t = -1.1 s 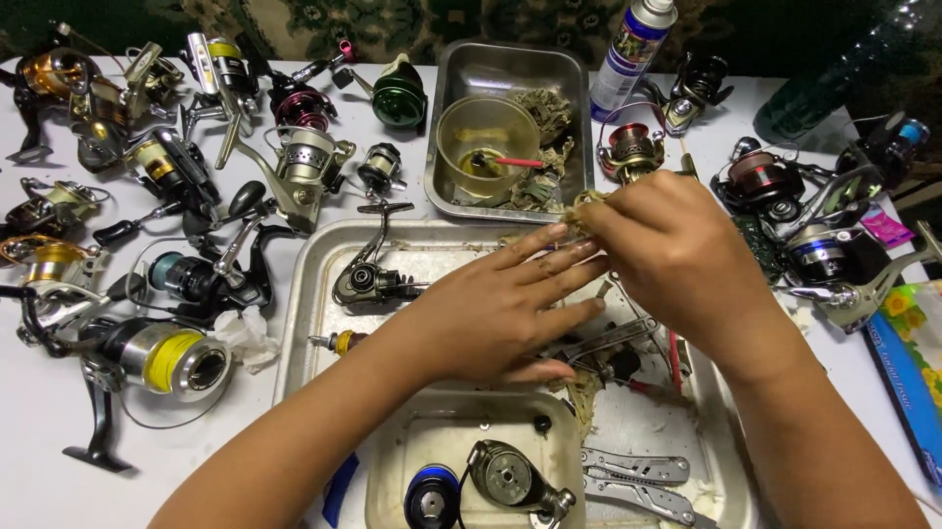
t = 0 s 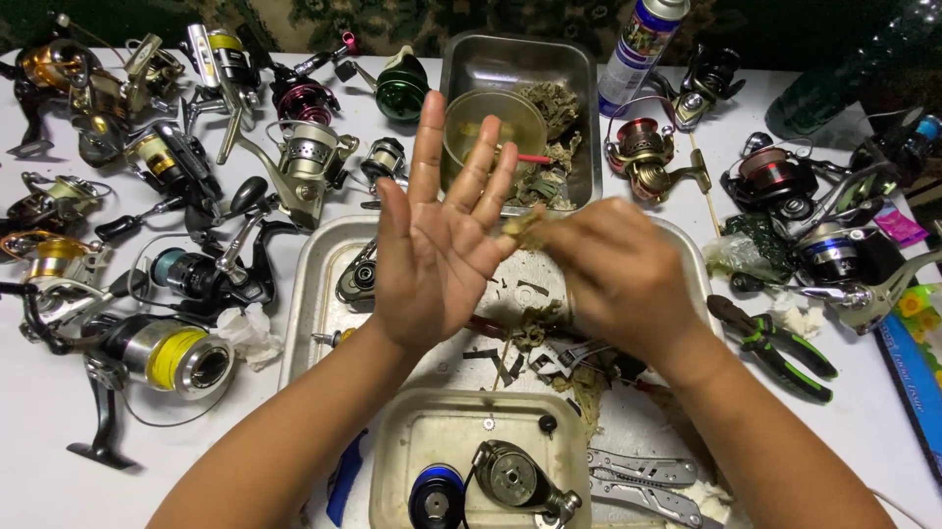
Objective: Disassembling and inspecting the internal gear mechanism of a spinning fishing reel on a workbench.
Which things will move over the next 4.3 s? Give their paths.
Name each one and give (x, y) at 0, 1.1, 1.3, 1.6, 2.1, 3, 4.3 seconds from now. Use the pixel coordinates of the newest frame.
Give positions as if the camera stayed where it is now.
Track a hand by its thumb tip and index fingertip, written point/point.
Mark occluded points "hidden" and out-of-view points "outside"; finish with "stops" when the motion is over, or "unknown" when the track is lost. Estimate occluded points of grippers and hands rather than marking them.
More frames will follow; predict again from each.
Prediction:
black spinning reel body: (358, 279) (375, 289) (379, 284) (378, 281) (564, 227) (536, 241) (560, 262)
small metal pinion gear with bearing: hidden (587, 271) (582, 259) (579, 252) (701, 196) (636, 223) hidden
crumpled greasy wiping tissue: (528, 228) (550, 312) stops
left hand: (381, 178)/(426, 100) (384, 313)/(384, 256) (384, 312)/(391, 253) (385, 311)/(392, 261) (572, 268)/(575, 208) (551, 278)/(554, 223) (569, 313)/(575, 254)
right hand: (543, 247)/(537, 231) (593, 281)/(563, 248) (600, 267)/(572, 237) (607, 258)/(573, 231) (744, 203)/(716, 166) (668, 237)/(643, 194) (591, 288)/(559, 209)

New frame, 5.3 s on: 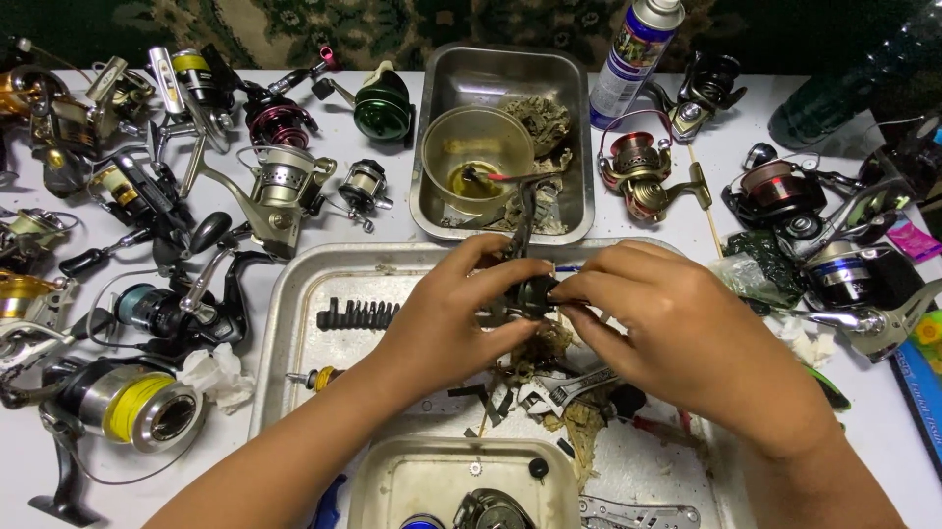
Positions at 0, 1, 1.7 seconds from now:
black spinning reel body: (528, 294) (511, 274) (512, 275)
left hand: (534, 328)/(544, 267) (511, 307)/(522, 248) (513, 307)/(523, 249)
right hand: (569, 316)/(557, 290) (542, 280)/(561, 279) (544, 277)/(561, 277)

